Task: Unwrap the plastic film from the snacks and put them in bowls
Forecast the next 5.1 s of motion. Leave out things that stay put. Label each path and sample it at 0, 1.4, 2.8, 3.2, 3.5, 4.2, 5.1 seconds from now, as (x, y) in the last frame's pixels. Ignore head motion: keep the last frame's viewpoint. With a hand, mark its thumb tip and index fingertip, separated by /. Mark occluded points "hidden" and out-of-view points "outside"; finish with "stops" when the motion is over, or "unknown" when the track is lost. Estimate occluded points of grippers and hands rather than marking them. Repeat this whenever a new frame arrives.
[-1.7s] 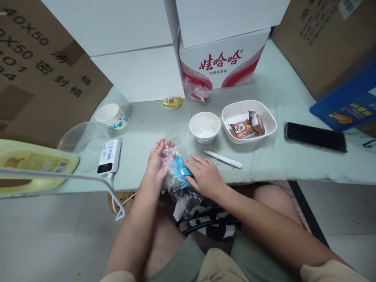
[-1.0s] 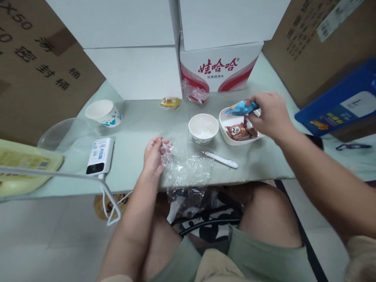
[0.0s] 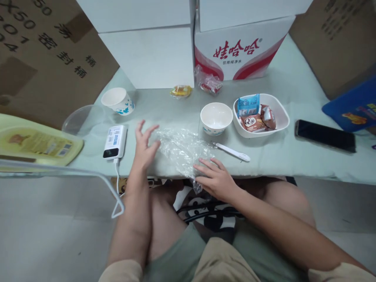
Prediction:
smaller clear plastic film: (183, 153) (181, 154) (204, 154) (204, 155) (203, 155) (204, 147) (206, 148)
left hand: (164, 141)/(158, 130) (159, 146)/(150, 138) (200, 142)/(200, 140) (191, 139)/(192, 142) (195, 150)/(187, 137) (200, 144)/(194, 141) (198, 154)/(192, 132)
right hand: (201, 180)/(194, 180) (214, 157)/(206, 147) (216, 145)/(214, 145) (221, 149)/(214, 148) (222, 147)/(220, 134) (212, 150)/(213, 149) (217, 148)/(222, 129)

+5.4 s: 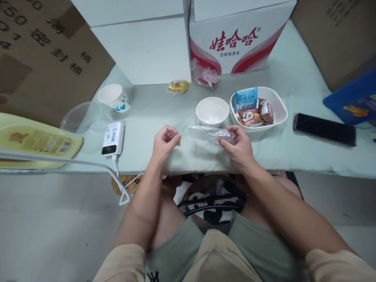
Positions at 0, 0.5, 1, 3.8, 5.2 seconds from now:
smaller clear plastic film: (210, 134) (200, 140) (156, 120) (214, 114) (214, 114)
red snack packets: (207, 79) (207, 79) hidden (183, 67) (198, 144)
larger clear plastic film: (205, 76) (205, 76) hidden (181, 63) (200, 146)
left hand: (185, 137)/(179, 134) (199, 140)/(196, 133) (157, 116)/(152, 122) (192, 67)/(189, 70) (193, 141)/(188, 131)
right hand: (217, 140)/(224, 131) (203, 151)/(198, 140) (205, 144)/(203, 145) (194, 153)/(194, 156) (212, 160)/(209, 135)

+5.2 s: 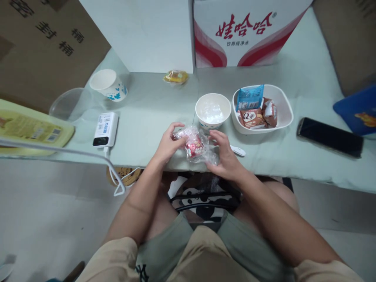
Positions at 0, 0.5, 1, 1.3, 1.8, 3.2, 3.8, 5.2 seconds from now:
red snack packets: (193, 143) (198, 149) (199, 150) (201, 152) (175, 127) (197, 140) (187, 143) (202, 144)
larger clear plastic film: (196, 145) (198, 148) (199, 148) (200, 150) (173, 126) (196, 139) (182, 143) (148, 129)
white utility knife: (235, 149) (235, 149) (235, 149) (235, 149) (218, 142) hidden (209, 147) (209, 147)
left hand: (189, 139)/(184, 127) (197, 148)/(196, 138) (200, 146)/(198, 140) (200, 146)/(197, 133) (170, 129)/(161, 125) (172, 124)/(168, 126) (157, 122)/(156, 132) (133, 117)/(136, 130)
right hand: (207, 161)/(206, 135) (204, 155)/(202, 155) (203, 153)/(207, 132) (207, 148)/(205, 139) (217, 146)/(215, 145) (204, 154)/(199, 147) (199, 161)/(194, 156) (201, 148)/(204, 153)

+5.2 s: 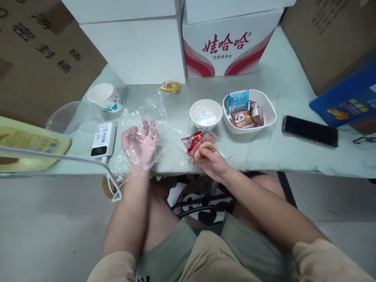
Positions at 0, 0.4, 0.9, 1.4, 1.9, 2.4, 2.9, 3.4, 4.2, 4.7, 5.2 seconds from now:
red snack packets: (199, 145) (251, 125) (273, 94) (261, 105) (259, 106) (254, 109) (252, 108) (240, 113) (250, 112) stops
larger clear plastic film: (147, 135) (157, 128) (152, 134) (152, 137) (151, 136) (152, 136) (152, 133) (152, 135) (169, 161) (207, 162) (199, 159)
left hand: (133, 125)/(136, 137) (146, 119)/(147, 128) (142, 119)/(143, 125) (140, 118)/(144, 126) (138, 117)/(142, 126) (141, 117)/(143, 124) (140, 118)/(142, 126) (138, 118)/(140, 126) (136, 124)/(152, 136) (162, 139)/(163, 141) (163, 141)/(168, 137)
right hand: (197, 148)/(201, 154) (237, 127)/(243, 131) (261, 98)/(267, 99) (254, 105)/(268, 105) (254, 103)/(267, 100) (254, 110)/(268, 102) (244, 119)/(251, 114) (234, 115)/(237, 106) (193, 135)/(205, 122) (226, 145)/(231, 138) (230, 157)/(236, 144)

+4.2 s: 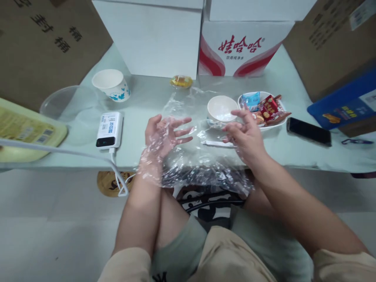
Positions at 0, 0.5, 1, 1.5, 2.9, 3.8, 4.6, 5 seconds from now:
larger clear plastic film: (193, 150) (227, 154) (217, 151) (220, 154) (210, 150) (214, 159) (201, 166) (197, 159)
left hand: (163, 110)/(175, 125) (182, 130)/(182, 133) (183, 132)/(185, 129) (188, 136)/(187, 129) (183, 140)/(185, 135) (190, 142)/(184, 136) (195, 140)/(184, 141) (192, 126)/(196, 131)
right hand: (222, 125)/(227, 115) (248, 137)/(248, 132) (248, 149)/(251, 139) (256, 146)/(259, 145) (248, 160)/(246, 151) (250, 155)/(253, 145) (257, 164)/(260, 160) (207, 161)/(208, 163)

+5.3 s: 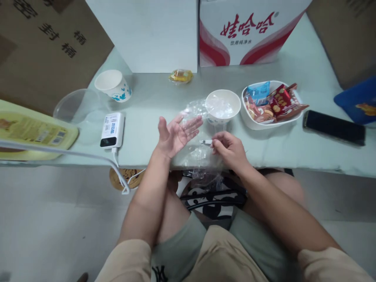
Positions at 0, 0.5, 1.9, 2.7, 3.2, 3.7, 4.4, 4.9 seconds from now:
larger clear plastic film: (199, 141) (200, 141) (203, 146) (197, 145) (202, 149) (205, 145) (209, 142) (205, 140)
left hand: (175, 112)/(193, 116) (198, 133)/(195, 122) (192, 138)/(191, 137) (192, 137)/(184, 124) (198, 142)/(187, 117) (196, 128)/(192, 127) (200, 133)/(196, 135) (196, 138)/(195, 130)
right hand: (210, 140)/(212, 142) (217, 137)/(215, 137) (226, 143)/(219, 146) (217, 147)/(213, 140) (215, 148)/(214, 130) (219, 140)/(218, 139) (220, 136)/(220, 134) (221, 139)/(219, 135)

